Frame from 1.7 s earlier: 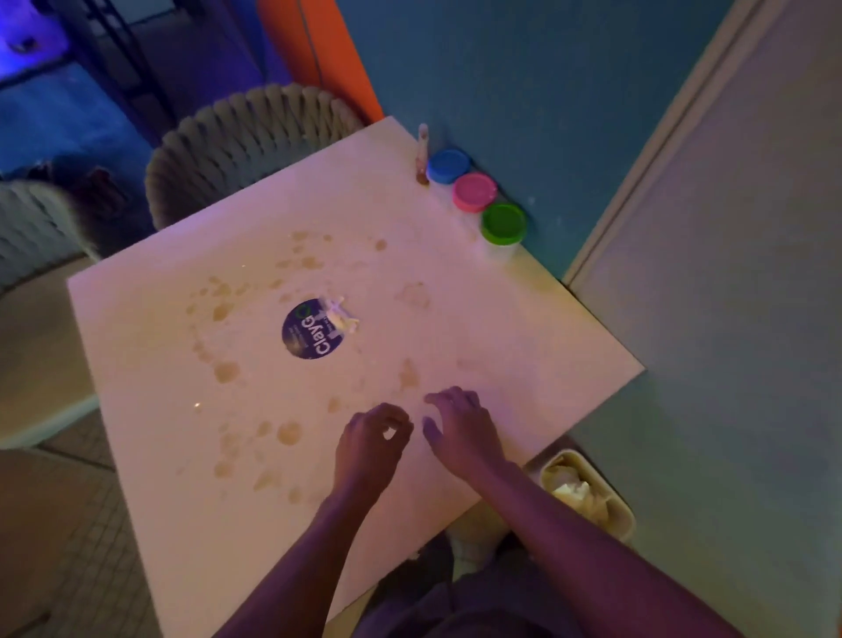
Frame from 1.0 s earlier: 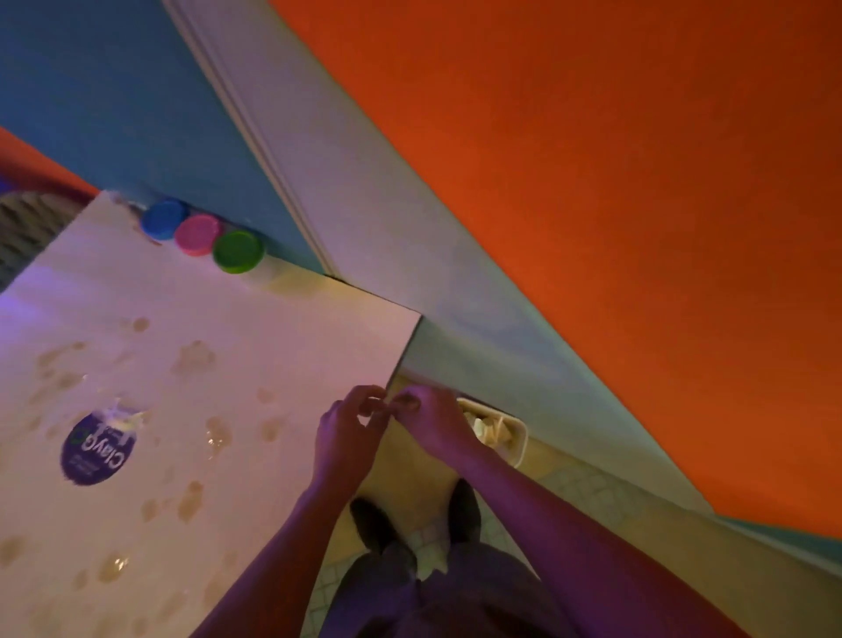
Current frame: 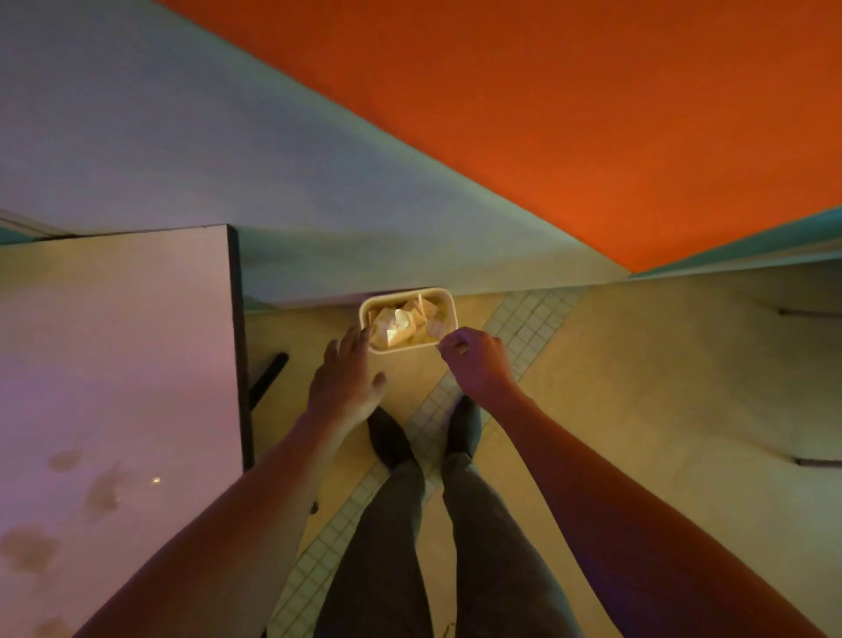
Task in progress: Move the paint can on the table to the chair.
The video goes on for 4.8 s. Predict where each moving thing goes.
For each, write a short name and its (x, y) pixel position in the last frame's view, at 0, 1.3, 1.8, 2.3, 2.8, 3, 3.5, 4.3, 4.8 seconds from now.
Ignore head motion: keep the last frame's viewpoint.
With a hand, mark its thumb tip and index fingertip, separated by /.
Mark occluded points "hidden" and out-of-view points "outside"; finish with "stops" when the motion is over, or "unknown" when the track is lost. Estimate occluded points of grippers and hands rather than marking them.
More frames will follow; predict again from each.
tiny scrap of trash: (442, 345) (417, 315) hidden hidden hidden hidden hidden hidden hidden
left hand: (386, 369)/(366, 323) (392, 340)/(378, 322) (397, 356)/(377, 326) (388, 360)/(352, 316) (313, 451)/(236, 408) (249, 503)/(157, 468) (48, 581)/outside outside outside
right hand: (441, 346)/(437, 349) (423, 321)/(416, 314) (434, 334)/(430, 318) (433, 343)/(423, 319) (372, 380)/(356, 334) (305, 412)/(288, 358) (88, 497)/(83, 438) outside outside

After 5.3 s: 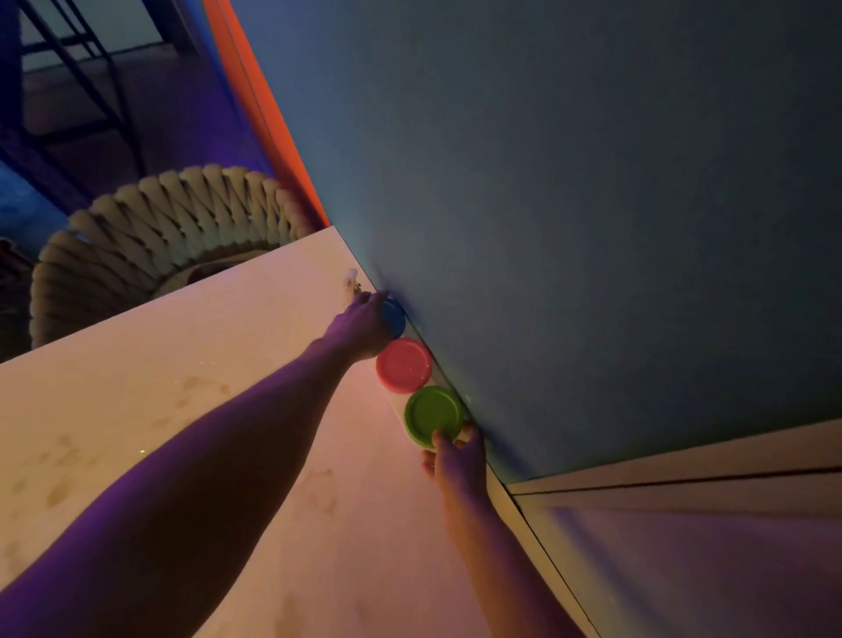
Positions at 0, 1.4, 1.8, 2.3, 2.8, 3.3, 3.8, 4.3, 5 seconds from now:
three-pot container set with blue, pink and green lids: (404, 367) outside outside outside outside outside outside outside outside
left hand: (385, 329)/(384, 290) outside outside outside outside outside outside outside outside
right hand: (428, 430)/(452, 420) outside outside outside outside outside outside outside outside

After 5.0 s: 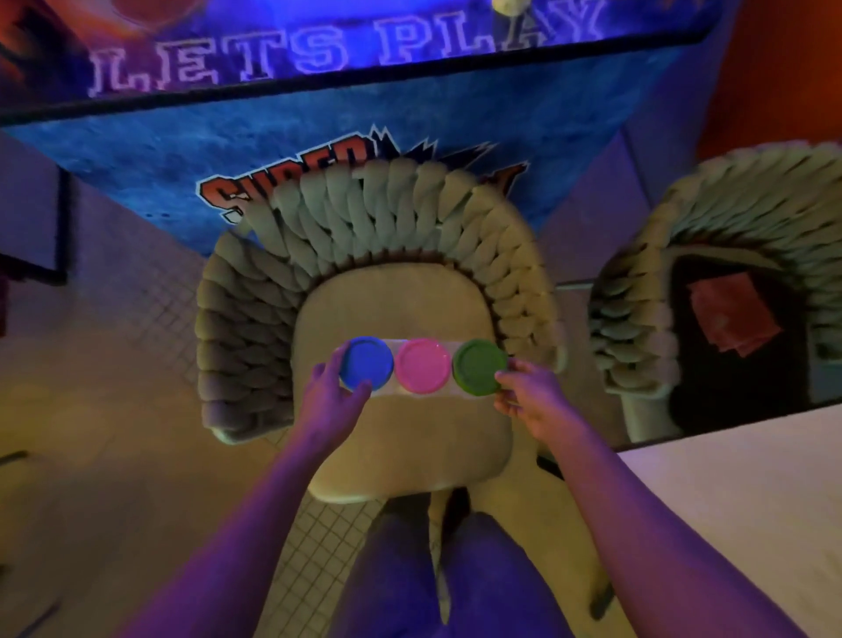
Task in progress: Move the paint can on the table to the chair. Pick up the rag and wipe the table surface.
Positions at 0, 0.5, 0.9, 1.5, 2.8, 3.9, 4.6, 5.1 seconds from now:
three-pot container set with blue, pink and green lids: (422, 367) (408, 293) (404, 280) stops
left hand: (367, 383)/(345, 343) (364, 302)/(346, 272) (364, 288)/(348, 259) (387, 330)/(368, 296) outside outside outside outside
right hand: (495, 377)/(496, 362) (465, 309)/(472, 297) (461, 293)/(462, 281) (477, 323)/(490, 306) outside outside outside outside

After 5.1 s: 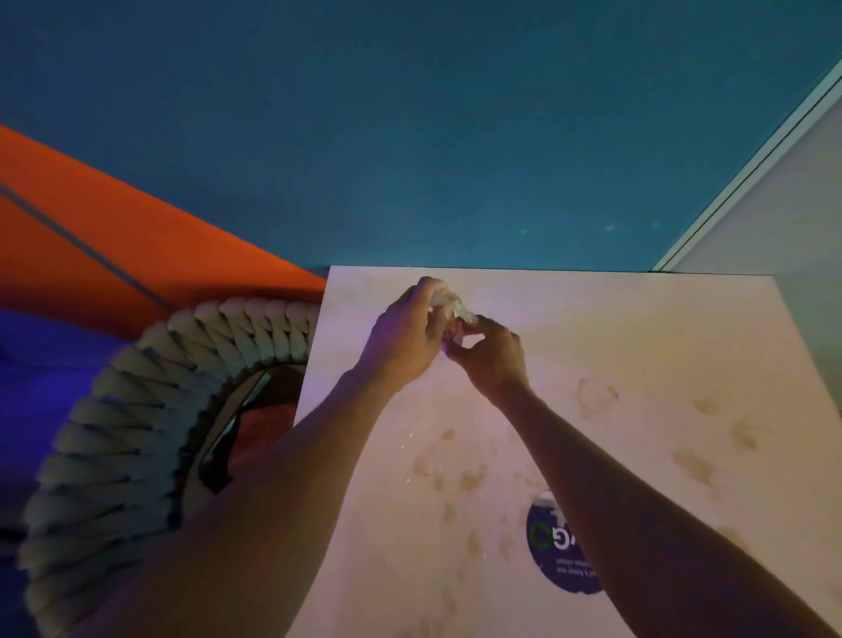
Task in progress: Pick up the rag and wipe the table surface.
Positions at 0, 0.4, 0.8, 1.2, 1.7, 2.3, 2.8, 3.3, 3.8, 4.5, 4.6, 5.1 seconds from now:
small clear spray bottle: (453, 317) (431, 452) outside outside outside outside outside outside stops
left hand: (443, 308)/(440, 288) (415, 455)/(414, 425) outside outside outside outside outside outside outside outside outside outside
right hand: (441, 341)/(454, 330) (425, 479)/(437, 452) outside outside outside outside outside outside outside outside outside outside

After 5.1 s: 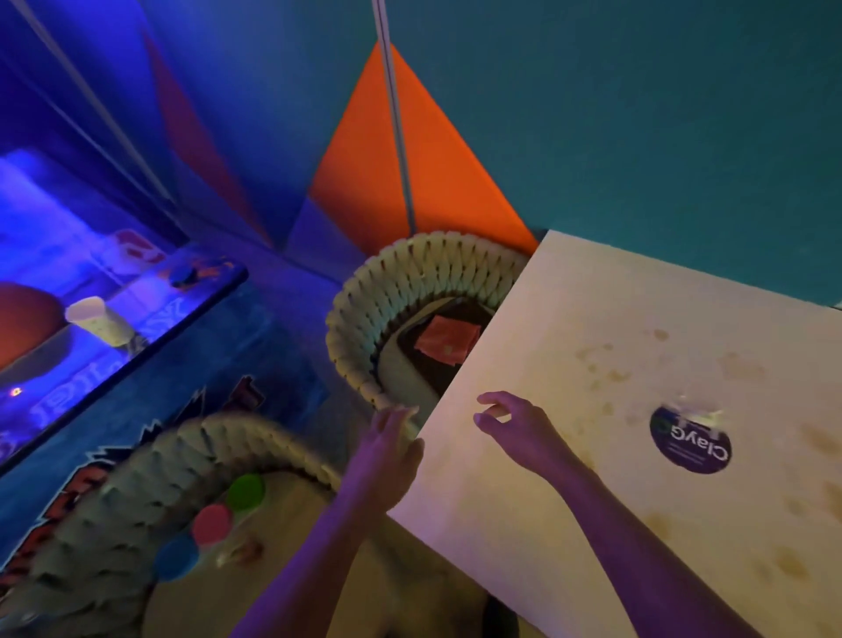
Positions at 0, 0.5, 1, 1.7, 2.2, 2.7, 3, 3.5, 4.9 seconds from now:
left hand: (419, 437)/(411, 400) (443, 354)/(435, 322) (391, 305)/(386, 281) (412, 292)/(408, 274) (437, 306)/(433, 293) (441, 317)/(443, 307) (440, 326)/(443, 313) stops
right hand: (477, 415)/(478, 402) (482, 341)/(485, 332) (433, 298)/(441, 289) (435, 284)/(443, 277) (448, 303)/(454, 298) (454, 318)/(461, 312) (460, 328)/(465, 317) (464, 324)/(466, 321) (488, 347)/(486, 339)

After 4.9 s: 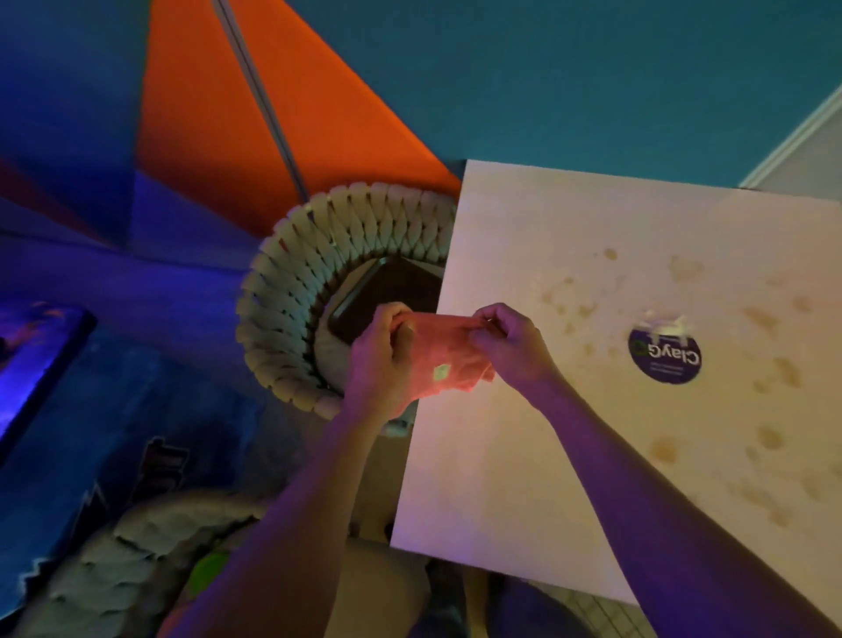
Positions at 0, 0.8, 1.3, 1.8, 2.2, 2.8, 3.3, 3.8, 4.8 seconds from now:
folded red rag: (442, 354) (552, 511) (538, 496) (532, 468) (560, 382) (608, 464) (481, 491) (557, 432) (455, 482)
left hand: (404, 326)/(407, 315) (516, 459)/(511, 447) (554, 492)/(539, 455) (559, 479)/(543, 434) (581, 382)/(561, 353) (638, 484)/(640, 447) (495, 498)/(499, 462) (578, 434)/(566, 404) (474, 486)/(468, 446)
right hand: (476, 336)/(472, 328) (580, 472)/(572, 464) (633, 476)/(627, 459) (651, 483)/(654, 456) (653, 478)/(665, 448) (679, 479)/(687, 455) (663, 482)/(671, 455) (659, 487)/(664, 452) (656, 492)/(656, 455)

